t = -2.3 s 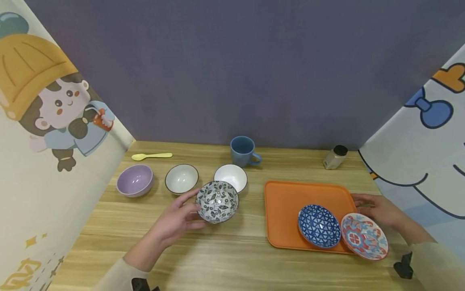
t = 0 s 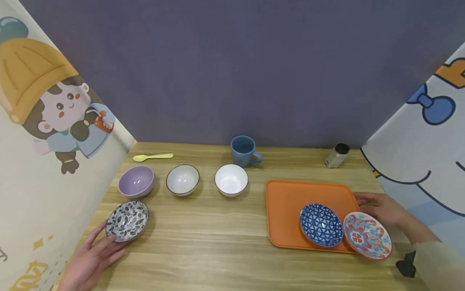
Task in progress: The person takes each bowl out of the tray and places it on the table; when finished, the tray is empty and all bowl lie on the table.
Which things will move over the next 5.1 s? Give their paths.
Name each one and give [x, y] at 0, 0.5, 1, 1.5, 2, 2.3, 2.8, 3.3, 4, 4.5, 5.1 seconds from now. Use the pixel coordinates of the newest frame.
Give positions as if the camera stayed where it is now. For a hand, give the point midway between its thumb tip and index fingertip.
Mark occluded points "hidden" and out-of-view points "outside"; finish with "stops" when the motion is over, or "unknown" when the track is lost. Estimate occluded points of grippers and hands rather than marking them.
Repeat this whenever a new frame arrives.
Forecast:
left hand: [107, 231] [107, 225] [147, 199] [228, 196] [279, 202] [291, 204] [305, 210] [313, 215] [314, 218] [312, 217] [307, 216]

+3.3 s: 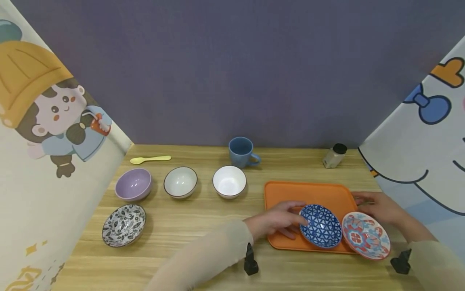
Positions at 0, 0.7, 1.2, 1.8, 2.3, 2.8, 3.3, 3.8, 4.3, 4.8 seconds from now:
blue geometric patterned bowl: [320, 226] [321, 226] [319, 225] [318, 227] [298, 212] [270, 204] [223, 202] [195, 214] [179, 224] [177, 224]
left hand: [312, 216] [313, 219] [311, 218] [306, 217] [283, 204] [255, 199] [208, 203] [180, 219] [162, 229] [161, 233]

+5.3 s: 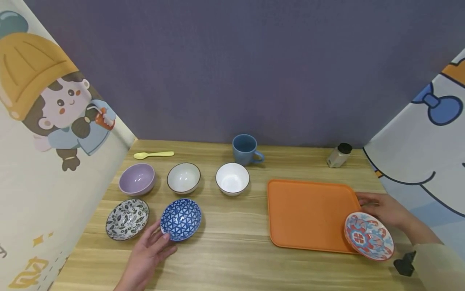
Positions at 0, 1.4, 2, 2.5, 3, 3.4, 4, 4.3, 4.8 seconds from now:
left hand: [165, 229] [233, 200] [287, 195] [319, 207] [339, 222] [351, 228] [359, 229] stops

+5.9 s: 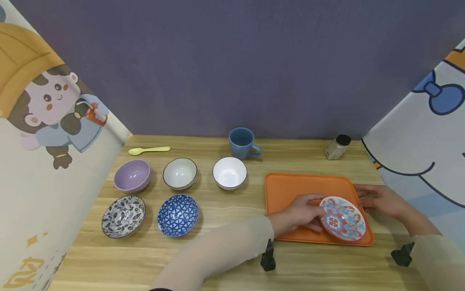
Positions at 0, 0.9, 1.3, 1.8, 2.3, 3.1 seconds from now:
red and blue floral bowl: [342, 218] [312, 215] [289, 219] [261, 218] [242, 215] [237, 213]
left hand: [331, 207] [297, 205] [273, 211] [244, 214] [227, 215] [222, 215]

